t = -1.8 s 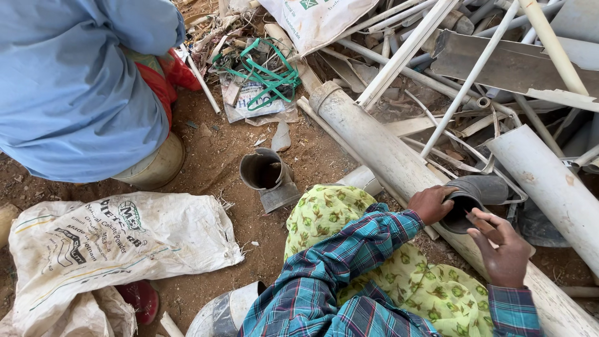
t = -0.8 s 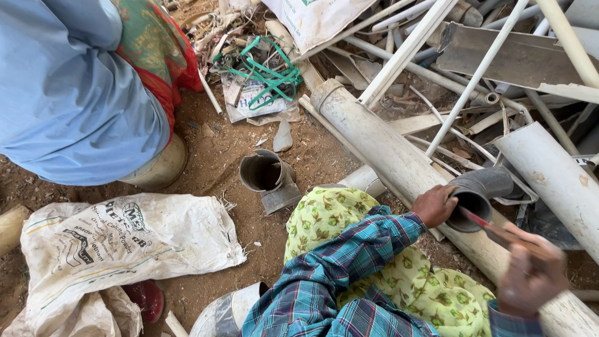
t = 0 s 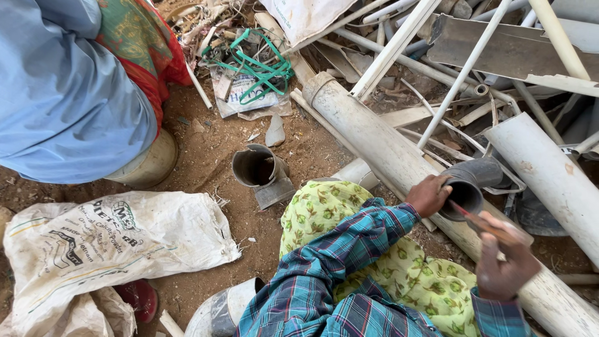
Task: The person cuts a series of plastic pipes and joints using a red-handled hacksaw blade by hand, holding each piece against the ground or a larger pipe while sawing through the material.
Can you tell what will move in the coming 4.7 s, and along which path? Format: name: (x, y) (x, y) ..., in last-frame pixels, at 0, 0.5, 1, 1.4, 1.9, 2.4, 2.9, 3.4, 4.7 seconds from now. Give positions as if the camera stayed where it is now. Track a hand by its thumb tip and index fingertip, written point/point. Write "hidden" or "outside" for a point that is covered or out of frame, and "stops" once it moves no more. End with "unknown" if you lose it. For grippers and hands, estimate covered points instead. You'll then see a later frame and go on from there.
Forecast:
dark gray plastic pipe elbow: (468, 183) (473, 180) (471, 179) (472, 178) (476, 178) (485, 182) stops
red-handled hacksaw blade: (474, 219) (492, 236) (472, 222) (479, 222) (469, 207) (471, 214) (473, 221) (472, 221) (467, 218)
left hand: (450, 188)/(448, 178) (455, 185)/(455, 173) (456, 183)/(454, 170) (457, 182)/(455, 169) (458, 184)/(456, 172) (458, 187)/(458, 175) stops
right hand: (490, 229)/(488, 224) (503, 248)/(484, 230) (494, 244)/(484, 221) (490, 239)/(483, 218) (479, 221)/(474, 211) (475, 231)/(477, 214) (486, 242)/(479, 225) (473, 238)/(467, 222) (466, 236)/(476, 224)

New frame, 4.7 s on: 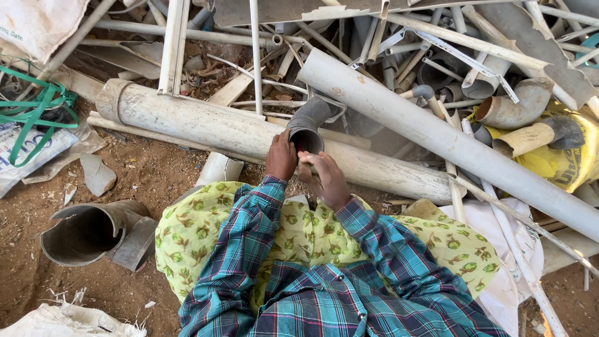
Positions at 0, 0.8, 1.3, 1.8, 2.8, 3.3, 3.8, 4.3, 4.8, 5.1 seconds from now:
dark gray plastic pipe elbow: (308, 124) (309, 121) (311, 126) (312, 126) (316, 138) stops
red-handled hacksaw blade: (304, 164) (306, 156) (307, 158) (315, 170) (362, 119) (328, 129) (318, 131) (341, 121) (333, 124) (332, 121)
left hand: (291, 143)/(287, 130) (294, 143)/(290, 130) (295, 145)/(292, 131) (297, 144)/(293, 129) (289, 153)/(295, 136) (292, 159)/(295, 141) stops
right hand: (311, 180)/(313, 165) (314, 181)/(313, 163) (314, 182)/(313, 163) (320, 180)/(323, 165) (381, 154)/(369, 156) (347, 169)/(352, 149) (341, 163)/(347, 147) (348, 163)/(356, 147) (350, 158)/(357, 142) (351, 159)/(360, 142)

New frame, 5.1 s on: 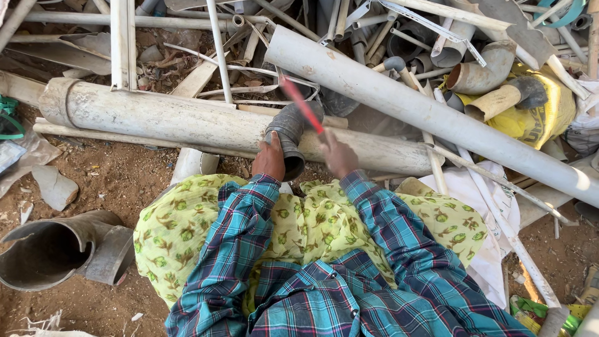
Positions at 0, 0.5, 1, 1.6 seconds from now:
dark gray plastic pipe elbow: (289, 131) (288, 132) (274, 130) (267, 119)
red-handled hacksaw blade: (304, 109) (297, 118) (288, 118) (289, 115)
left hand: (272, 155)/(271, 132) (264, 146)/(269, 128) (244, 134)/(244, 124) (263, 127)/(235, 108)
right hand: (328, 146)/(334, 127) (323, 149)/(328, 131) (317, 150)/(321, 129) (311, 151)/(316, 131)

